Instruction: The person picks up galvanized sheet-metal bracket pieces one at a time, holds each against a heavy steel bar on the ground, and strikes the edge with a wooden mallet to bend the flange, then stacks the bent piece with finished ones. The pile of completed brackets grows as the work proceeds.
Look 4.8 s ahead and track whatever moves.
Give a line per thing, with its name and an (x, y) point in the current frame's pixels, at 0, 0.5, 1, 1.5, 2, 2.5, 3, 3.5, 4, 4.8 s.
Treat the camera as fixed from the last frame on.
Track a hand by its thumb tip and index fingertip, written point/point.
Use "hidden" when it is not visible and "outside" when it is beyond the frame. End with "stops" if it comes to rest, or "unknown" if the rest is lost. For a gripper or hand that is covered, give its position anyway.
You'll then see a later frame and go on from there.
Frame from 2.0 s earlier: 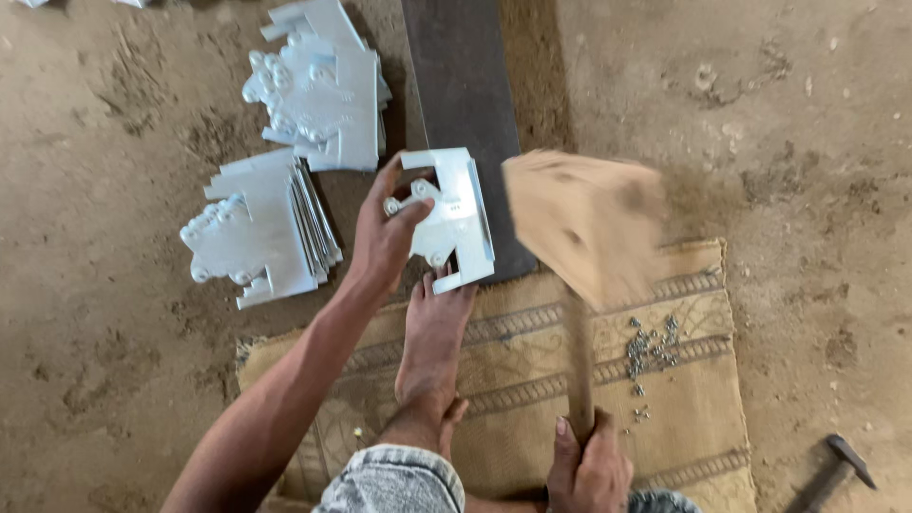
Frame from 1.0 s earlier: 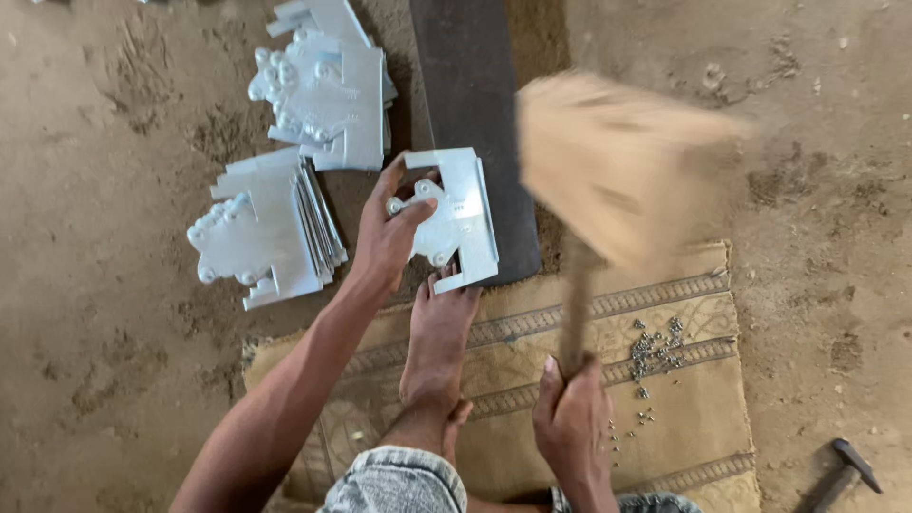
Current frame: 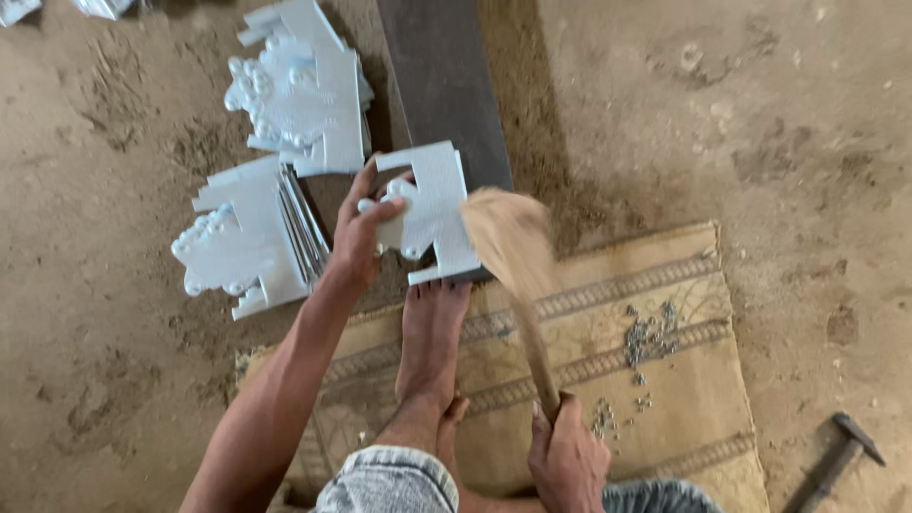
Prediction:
wooden mallet: (513, 264) (561, 219) (701, 167) (736, 124) (568, 151) (717, 90) (604, 190) (582, 190) (566, 243) (534, 184)
galvanized sheet-metal bracket: (430, 214) (427, 213) (471, 196) (469, 197) (466, 193) (466, 195) (466, 194) (466, 195) (426, 213) (455, 201)
left hand: (401, 206)/(377, 158) (395, 207)/(373, 161) (450, 180)/(435, 144) (447, 182)/(437, 154) (445, 180)/(436, 148) (443, 182)/(433, 153) (444, 182)/(434, 150) (444, 182)/(433, 152) (416, 209)/(381, 164) (473, 257)/(446, 156)
right hand: (539, 417)/(558, 407) (545, 407)/(541, 410) (642, 337)/(619, 347) (634, 297)/(619, 309) (599, 311)/(592, 327) (626, 327)/(630, 327) (583, 347)/(597, 346) (584, 385)/(602, 382) (563, 406)/(580, 398) (550, 379)/(562, 367)

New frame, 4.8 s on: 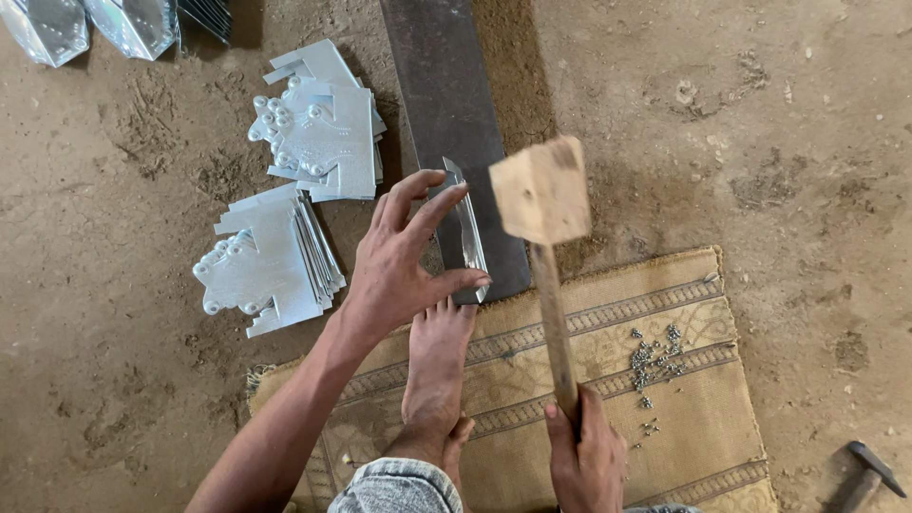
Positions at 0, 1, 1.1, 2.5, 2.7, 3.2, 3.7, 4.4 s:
wooden mallet: (540, 214) (507, 189) (489, 164) (545, 256) (546, 255) (552, 254) (556, 259) (502, 204)
galvanized sheet-metal bracket: (465, 231) (472, 232) (471, 231) (308, 131) stops
galvanized sheet-metal bracket: (262, 265) (262, 265) (262, 265) (262, 265) (262, 265) (254, 267) (418, 239) (434, 245)
left hand: (482, 284)/(457, 190) (490, 269)/(457, 193) (490, 268)/(459, 192) (279, 148)/(227, 98) (258, 182)/(202, 144) (204, 266)/(187, 258) (363, 227)/(370, 222) (416, 222)/(396, 178)
right hand: (556, 405)/(568, 393) (533, 362)/(557, 322) (533, 365)/(557, 323) (551, 424)/(576, 390) (553, 414)/(578, 385) (554, 405)/(578, 377) (555, 418)/(580, 388) (544, 392)/(565, 355)

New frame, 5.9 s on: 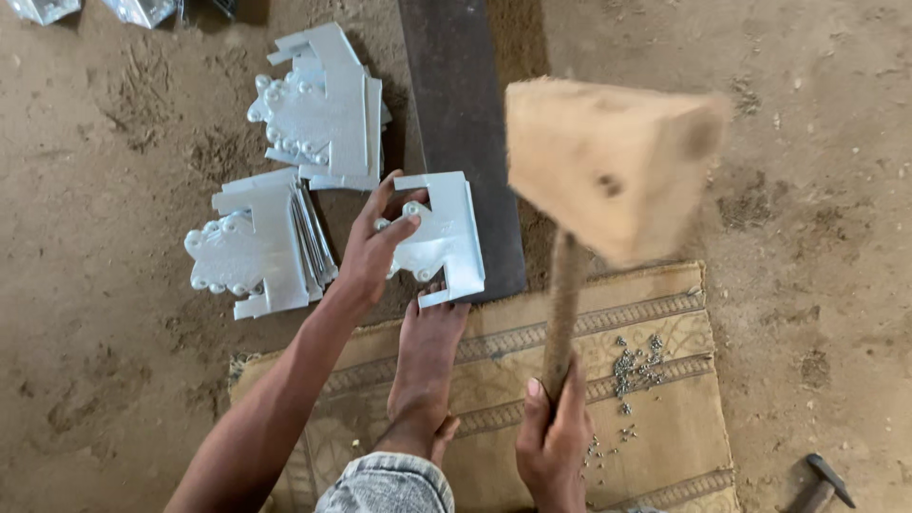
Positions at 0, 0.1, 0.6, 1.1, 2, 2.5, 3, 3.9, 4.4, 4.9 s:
wooden mallet: (598, 192) (505, 183) (557, 211) (519, 268) (555, 314) (493, 224) (539, 186) (535, 242) stops
galvanized sheet-metal bracket: (436, 238) (436, 238) (437, 240) (434, 241) (433, 242) (432, 241) (431, 242) (306, 121) stops
galvanized sheet-metal bracket: (254, 251) (254, 251) (254, 251) (254, 251) (254, 251) (254, 251) (254, 251) (254, 251) (232, 254) (253, 242)
left hand: (414, 220)/(397, 173) (412, 220)/(398, 170) (411, 227)/(394, 180) (411, 225)/(398, 177) (407, 227)/(390, 178) (407, 226)/(392, 178) (408, 222)/(393, 177) (188, 246)/(174, 234) (164, 255)/(153, 241) (187, 250)/(179, 236)
right hand: (538, 375)/(573, 338) (530, 376)/(560, 340) (543, 406)/(575, 369) (531, 430)/(558, 389) (544, 459)/(568, 430) (530, 406)/(556, 370) (540, 374)/(561, 335) (540, 400)/(565, 372) (536, 401)/(560, 374) (535, 408)/(559, 374)

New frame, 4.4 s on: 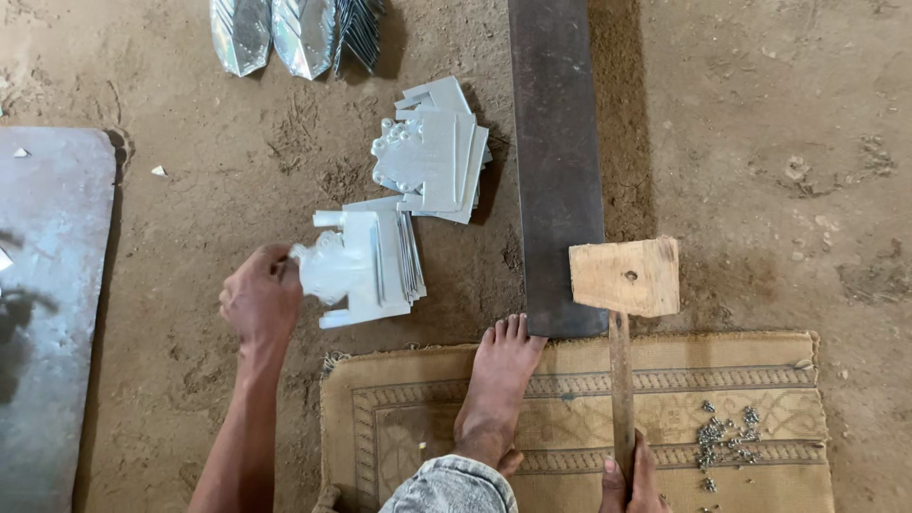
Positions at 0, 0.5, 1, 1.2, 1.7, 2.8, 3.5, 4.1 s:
wooden mallet: (624, 294) (622, 296) (615, 304) (608, 306) (623, 299) (667, 354) (602, 273) (704, 280)
galvanized sheet-metal bracket: (346, 268) (369, 259) (499, 271) (466, 256) (534, 253) (531, 274) stops
left hand: (294, 262)/(287, 249) (316, 260)/(311, 247) (482, 244)/(483, 227) (419, 247)/(435, 232) (496, 228)/(504, 217) (521, 255)/(507, 207) stops
right hand: (612, 459)/(640, 434) (610, 467)/(640, 434) (599, 463)/(609, 470) (598, 464)/(612, 464) (614, 461)/(629, 459) (607, 493)/(623, 500) (609, 460)/(617, 471) (620, 445)/(632, 448)

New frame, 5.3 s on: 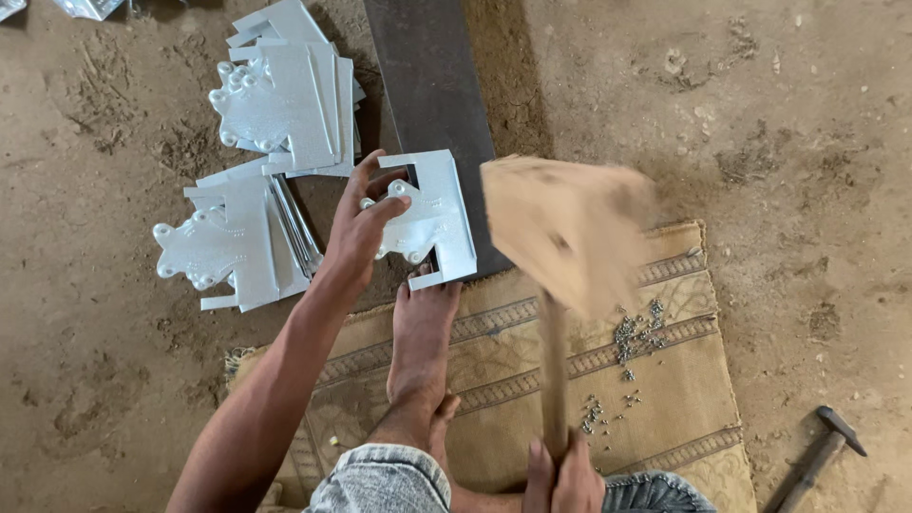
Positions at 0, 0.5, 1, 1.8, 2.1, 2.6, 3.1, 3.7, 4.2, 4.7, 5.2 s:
wooden mallet: (563, 254) (546, 302) (512, 203) (569, 173) (522, 191) (531, 239) (511, 247) (525, 231) (507, 242) (506, 211) (505, 180)
galvanized sheet-metal bracket: (428, 219) (426, 219) (425, 219) (425, 217) (391, 213) (273, 103) stops
galvanized sheet-metal bracket: (222, 247) (222, 247) (222, 247) (222, 247) (222, 247) (222, 247) hidden hidden hidden (425, 207) (416, 230)
left hand: (403, 204)/(375, 153) (401, 203)/(375, 148) (400, 202)/(376, 149) (400, 203)/(377, 149) (368, 193)/(344, 148) (194, 204)/(147, 174) (475, 270)/(462, 255) (449, 248)/(437, 236) unknown
right hand: (536, 433)/(556, 423) (535, 431)/(553, 420) (533, 392)/(549, 387) (537, 350)/(547, 354) (541, 369)/(561, 369) (531, 385)/(547, 380) (580, 428)/(598, 426) (610, 371)/(615, 374) (531, 327)/(543, 326) unknown

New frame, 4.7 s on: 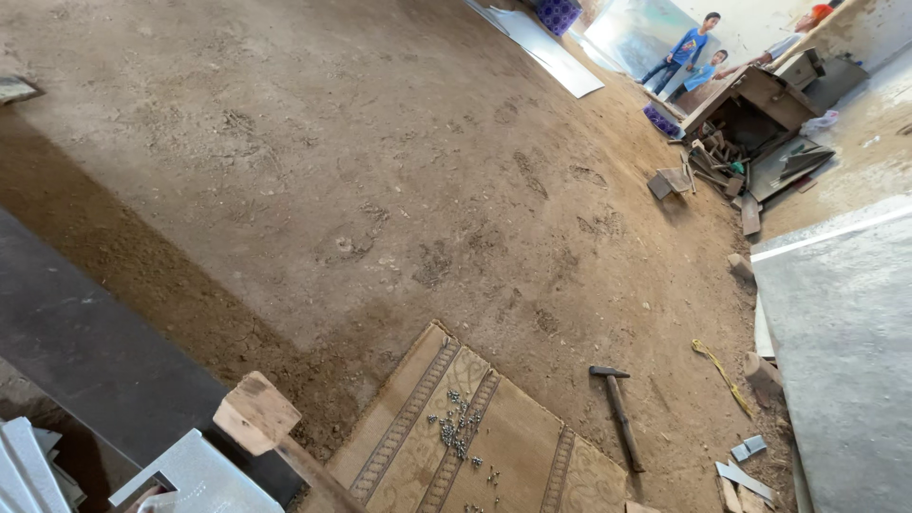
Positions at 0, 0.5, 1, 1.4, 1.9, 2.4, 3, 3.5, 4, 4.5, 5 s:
wooden mallet: (286, 423) (269, 401) (288, 403) (378, 431) (319, 435) (316, 387) (355, 376) (320, 428) (423, 451) (324, 413) (285, 412)
galvanized sheet-metal bracket: (197, 484) outside (193, 498) (194, 499) (198, 499) stops
left hand: (175, 470)/(164, 455) outside/(107, 489) (153, 503)/(105, 479) (154, 503)/(103, 479) (155, 505)/(105, 480) (158, 506)/(110, 477) (159, 507)/(110, 481) stops

